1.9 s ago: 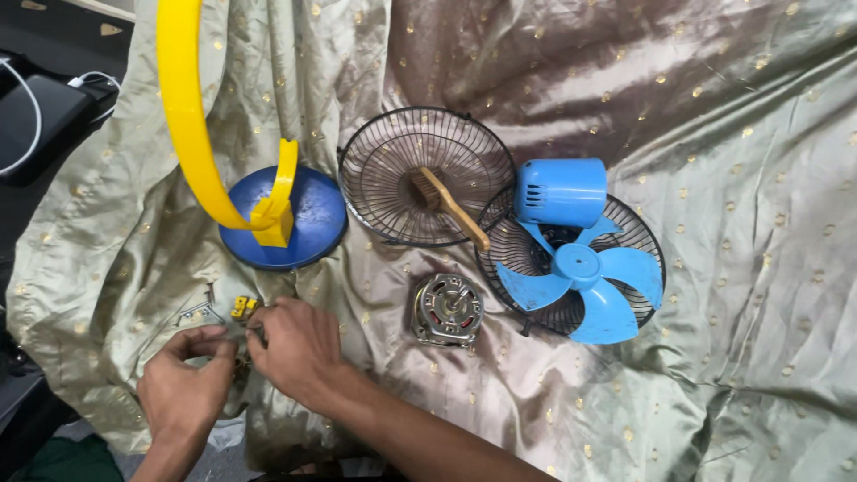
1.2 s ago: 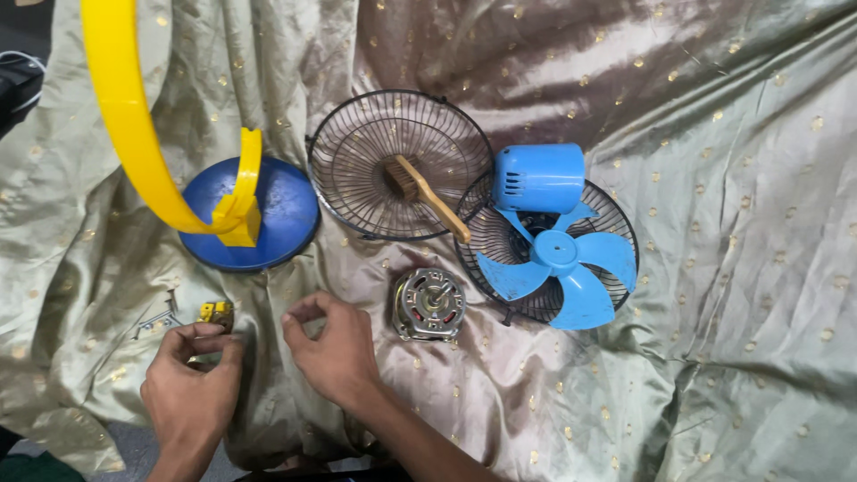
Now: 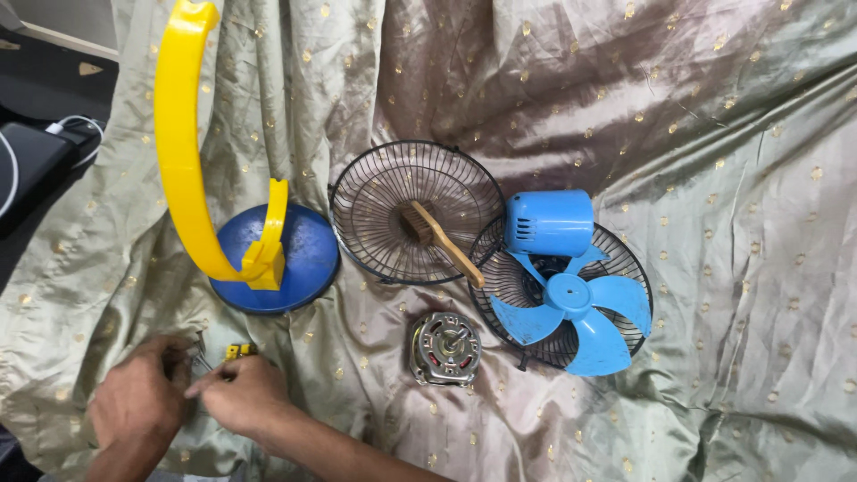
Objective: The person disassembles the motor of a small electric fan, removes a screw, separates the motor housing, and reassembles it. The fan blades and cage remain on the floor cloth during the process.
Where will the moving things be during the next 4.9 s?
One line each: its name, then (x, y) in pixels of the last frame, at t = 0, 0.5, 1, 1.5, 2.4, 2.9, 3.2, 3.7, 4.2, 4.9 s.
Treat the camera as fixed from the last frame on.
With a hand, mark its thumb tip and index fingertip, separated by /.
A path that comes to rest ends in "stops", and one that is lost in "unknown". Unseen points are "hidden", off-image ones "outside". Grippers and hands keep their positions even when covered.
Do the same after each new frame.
metal fan motor: (445, 349) (445, 349) (443, 343) (471, 355) (477, 382) (472, 382) (468, 385) (468, 377) (480, 375) (477, 376)
long metal screw: (205, 363) (288, 346) (363, 358) (435, 370) (458, 357) (467, 365) (466, 359) (469, 354) hidden hidden
left hand: (185, 362)/(177, 344) (284, 356)/(274, 349) (370, 379)/(387, 311) (435, 390)/(409, 309) (455, 399)/(418, 320) (456, 381)/(410, 313) (449, 372)/(407, 310) (452, 359)/(416, 299) (460, 358)/(449, 312) (448, 350)/(445, 326)
right hand: (202, 391)/(193, 396) (295, 356)/(290, 372) (396, 385)/(402, 389) (450, 368)/(440, 381) (462, 371)/(458, 366) (472, 381)/(473, 371) (475, 375)/(475, 364) (476, 369)/(479, 359) (483, 365)/(490, 355) (473, 366)/(479, 362)

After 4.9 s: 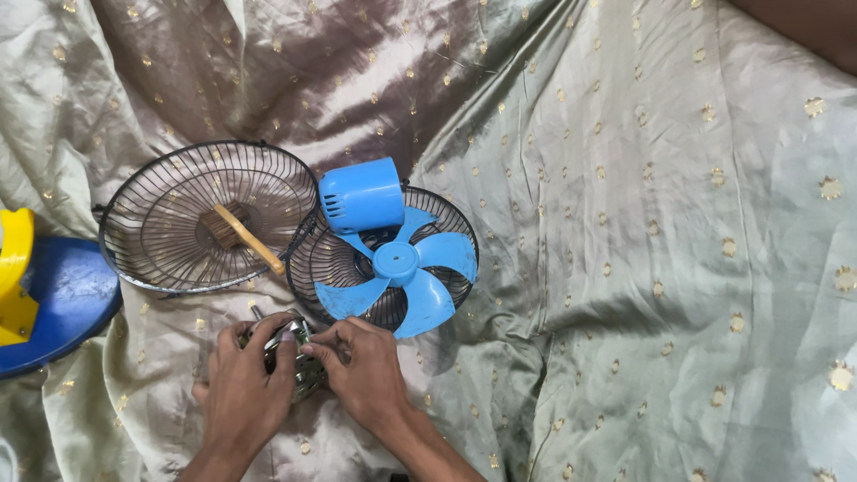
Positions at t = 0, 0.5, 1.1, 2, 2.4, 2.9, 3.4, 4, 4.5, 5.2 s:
metal fan motor: (289, 355) (290, 357) (281, 358) (282, 361) (279, 367) (278, 363) (285, 363) (295, 359) (299, 362) (272, 384)
left hand: (288, 342)/(285, 320) (285, 338)/(278, 317) (262, 338)/(254, 321) (269, 340)/(265, 317) (273, 347)/(270, 321) (288, 356)/(274, 318) (288, 361)/(275, 324) (307, 377)/(285, 318) (322, 386)/(301, 319) (277, 379)/(265, 338)
right hand: (307, 349)/(317, 343) (311, 354)/(318, 347) (297, 353)/(302, 343) (310, 346)/(310, 341) (308, 348)/(309, 338) (304, 339)/(307, 331) (295, 353)/(308, 336) (309, 347)/(328, 325) (323, 354)/(330, 336) (282, 372)/(286, 343)

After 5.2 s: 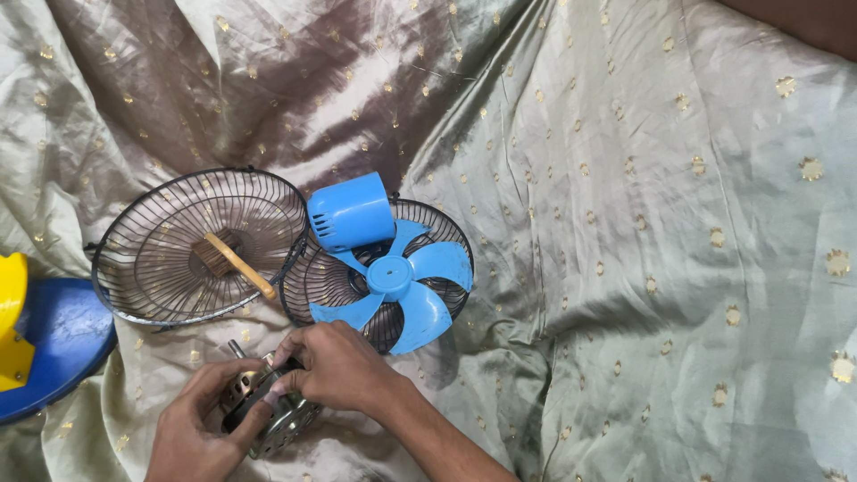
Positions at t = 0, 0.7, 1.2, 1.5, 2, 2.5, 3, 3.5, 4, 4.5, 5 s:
metal fan motor: (268, 406) (268, 408) (270, 409) (274, 405) (277, 398) (298, 406) stops
left hand: (273, 400)/(260, 361) (275, 409)/(259, 380) (284, 407)/(266, 382) (291, 409)/(269, 387) (295, 394)/(270, 377) (324, 415)/(303, 388) stops
right hand: (275, 393)/(279, 364) (273, 405)/(278, 374) (282, 395)/(287, 377) (293, 404)/(287, 383) (332, 353)/(315, 347) (344, 346)/(340, 365) (348, 354)/(351, 341) (314, 373)/(316, 359) (310, 373)/(310, 361) stops

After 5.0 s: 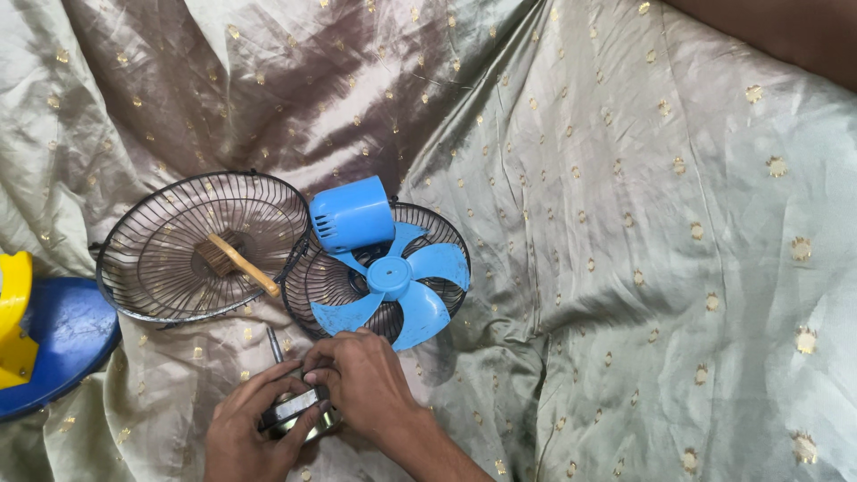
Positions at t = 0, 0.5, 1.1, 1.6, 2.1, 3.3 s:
left hand: (320, 412)/(299, 386) (317, 416)/(297, 387) (318, 423)/(298, 400) (322, 413)/(297, 393) (328, 410)/(306, 395) (317, 417)/(295, 407)

